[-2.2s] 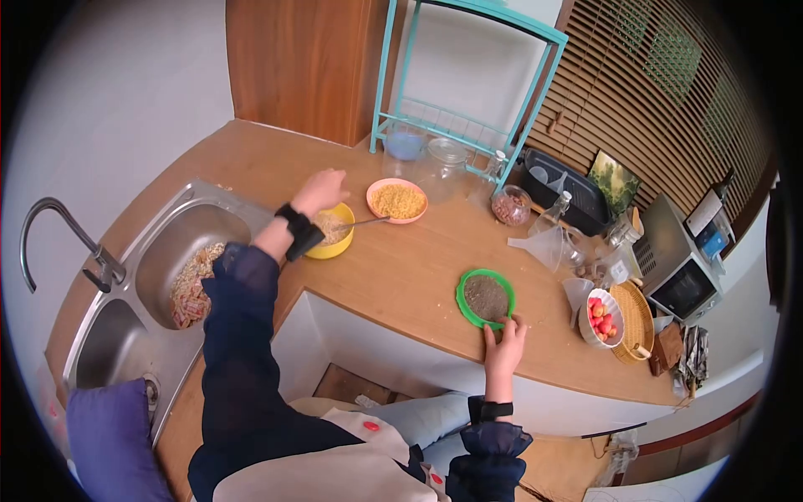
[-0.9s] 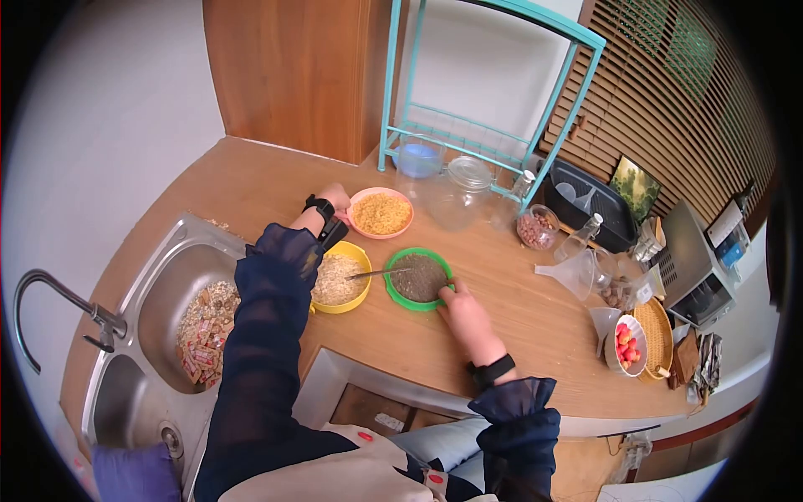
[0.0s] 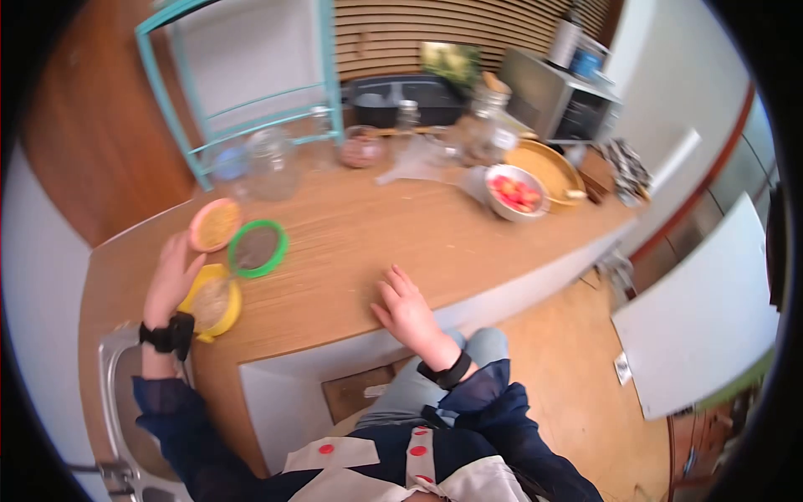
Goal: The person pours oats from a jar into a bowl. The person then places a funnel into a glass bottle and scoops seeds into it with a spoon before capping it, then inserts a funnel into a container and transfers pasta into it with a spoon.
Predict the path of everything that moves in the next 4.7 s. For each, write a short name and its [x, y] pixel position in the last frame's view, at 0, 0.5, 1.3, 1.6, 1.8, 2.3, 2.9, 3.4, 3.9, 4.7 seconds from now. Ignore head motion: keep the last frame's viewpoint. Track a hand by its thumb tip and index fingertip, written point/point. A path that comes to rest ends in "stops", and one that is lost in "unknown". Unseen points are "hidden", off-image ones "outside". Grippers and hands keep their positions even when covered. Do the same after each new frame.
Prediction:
left hand: [202, 260]/[192, 233] [359, 314]/[341, 290] [357, 309]/[339, 287] [353, 313]/[336, 288] [345, 313]/[332, 289] [337, 307]/[321, 290] stops
right hand: [377, 308]/[382, 283] [410, 325]/[421, 296] [436, 268]/[442, 272] [436, 266]/[440, 264] stops

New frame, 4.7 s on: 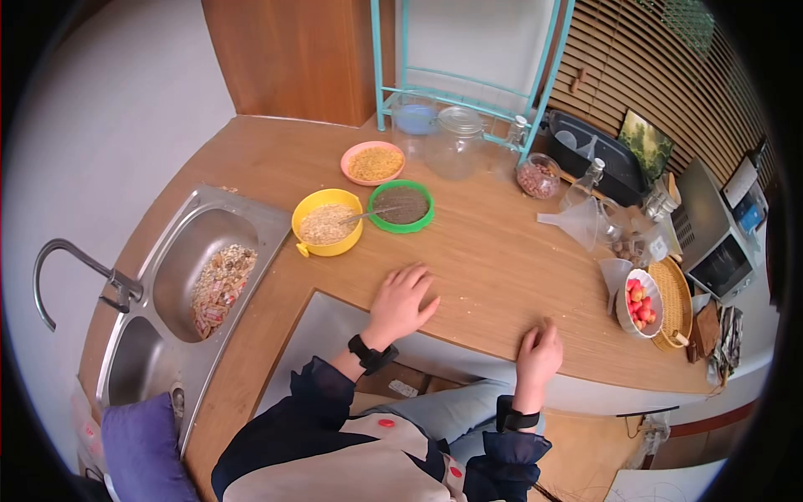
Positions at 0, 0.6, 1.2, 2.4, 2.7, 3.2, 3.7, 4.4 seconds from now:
swing-top glass bottle: [511, 148] [511, 148] [511, 148] [511, 148] [511, 148] [518, 135] [519, 141] [522, 175]
left hand: [438, 300]/[432, 279] [436, 299]/[430, 279] [438, 298]/[434, 279] [539, 265]/[545, 234] [549, 156]/[541, 137] [523, 133]/[516, 115] [523, 141]/[519, 122] [536, 166]/[531, 142]

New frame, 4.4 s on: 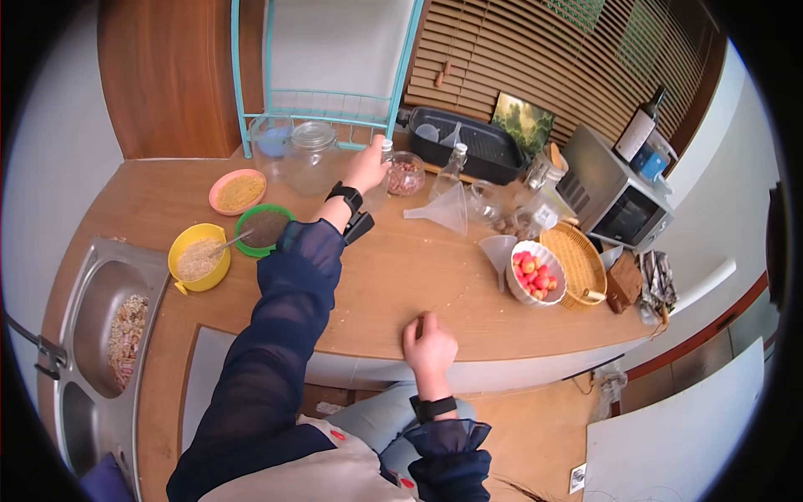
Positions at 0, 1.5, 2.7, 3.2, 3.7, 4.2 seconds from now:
swing-top glass bottle: [379, 176] [368, 246] [356, 239] [357, 243] [364, 244] [364, 242]
left hand: [390, 164]/[383, 142] [384, 246]/[381, 230] [382, 250]/[379, 230] [382, 255]/[384, 234] [385, 257]/[390, 242] [387, 258]/[389, 234]
right hand: [419, 321]/[424, 325] [419, 323]/[424, 326] [395, 229]/[373, 227] [426, 212]/[407, 197] [378, 236]/[389, 206] [372, 237]/[382, 206]

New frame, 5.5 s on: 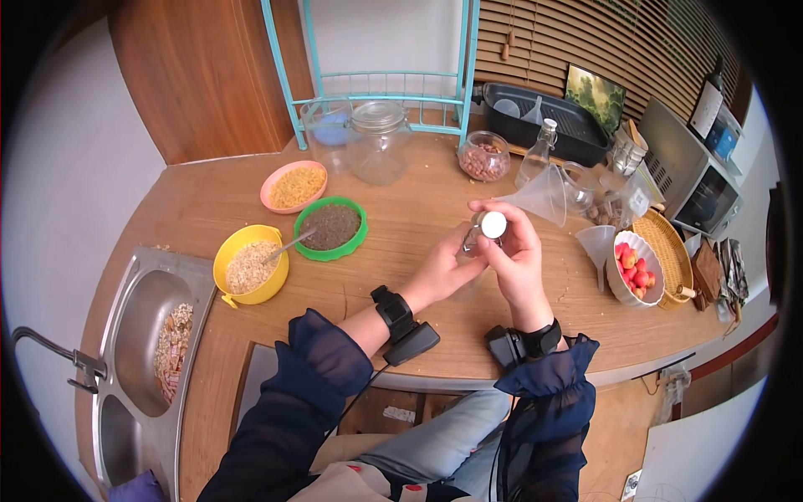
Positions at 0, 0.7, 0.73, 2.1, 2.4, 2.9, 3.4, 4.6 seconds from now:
clear plastic funnel: [596, 245] [596, 245] [596, 245] [586, 235] [585, 236] [604, 207] [551, 181] [475, 176]
left hand: [488, 259]/[489, 235] [489, 253]/[489, 236] [488, 253]/[488, 237] [485, 254]/[488, 237] [484, 255]/[483, 240] [485, 255]/[484, 240] [485, 254]/[486, 241] [490, 261]/[482, 213]
right hand: [480, 240]/[485, 205] [521, 207]/[504, 224] [520, 206]/[505, 220] [587, 229]/[593, 218] [590, 235]/[591, 225] [603, 217]/[607, 214] [581, 220]/[578, 212] [489, 244]/[479, 222]

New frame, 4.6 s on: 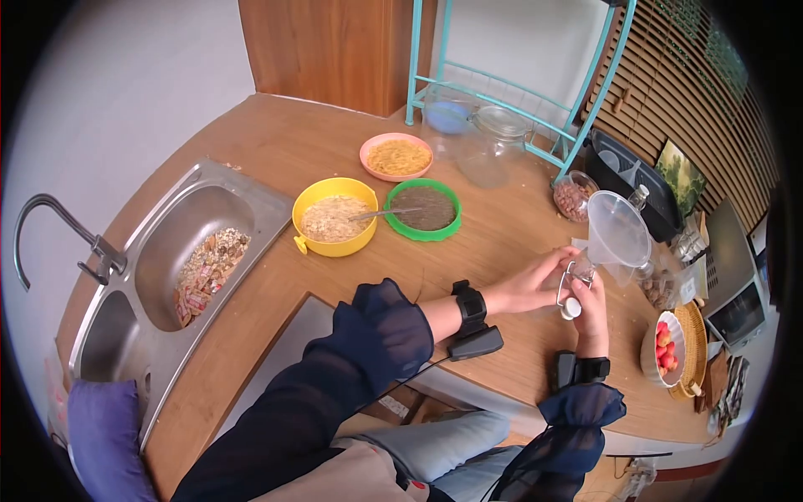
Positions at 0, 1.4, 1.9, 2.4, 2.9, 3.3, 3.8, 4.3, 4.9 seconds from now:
green bowl of dark seeds: [422, 210] [435, 261] [442, 272] [450, 283] [465, 317] [526, 340] [575, 327] stops
swing-top glass bottle: [572, 284] [553, 278] [543, 264] [543, 264] [543, 264] [543, 264] [543, 264] [538, 272] [545, 276]
left hand: [570, 294]/[576, 250] [436, 315]/[436, 303] [439, 323]/[434, 319] [441, 341]/[437, 334] [439, 330]/[433, 316] [447, 337]/[448, 311] [503, 322]/[515, 252] [555, 269]/[553, 249] [555, 283]/[552, 272]
right hand: [573, 279]/[567, 256] [527, 297]/[546, 275] [499, 314]/[514, 301] [472, 334]/[480, 321] [486, 371]/[497, 358] [539, 391]/[547, 380] [573, 376]/[590, 361] [574, 374]/[592, 357] [367, 319]/[397, 284]

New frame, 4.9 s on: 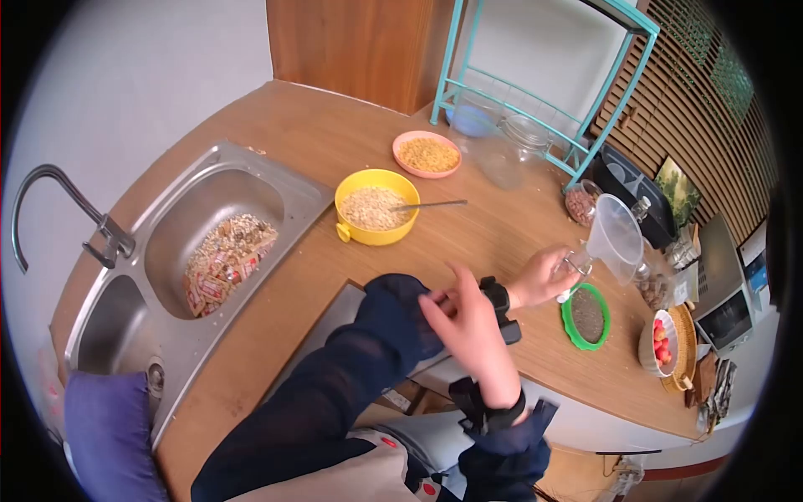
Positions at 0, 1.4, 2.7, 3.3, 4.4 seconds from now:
swing-top glass bottle: [567, 270] [567, 275] [584, 303] [573, 298] [570, 291]
long metal spoon: [425, 205] [466, 265] [616, 349] [610, 348] [609, 352]
left hand: [575, 276]/[572, 267] [577, 282]/[580, 269] [615, 281]/[610, 216] [595, 270]/[600, 231] [572, 271]/[579, 252]
right hand: [424, 303]/[449, 271] [511, 308]/[499, 294] [625, 383]/[620, 369] stops

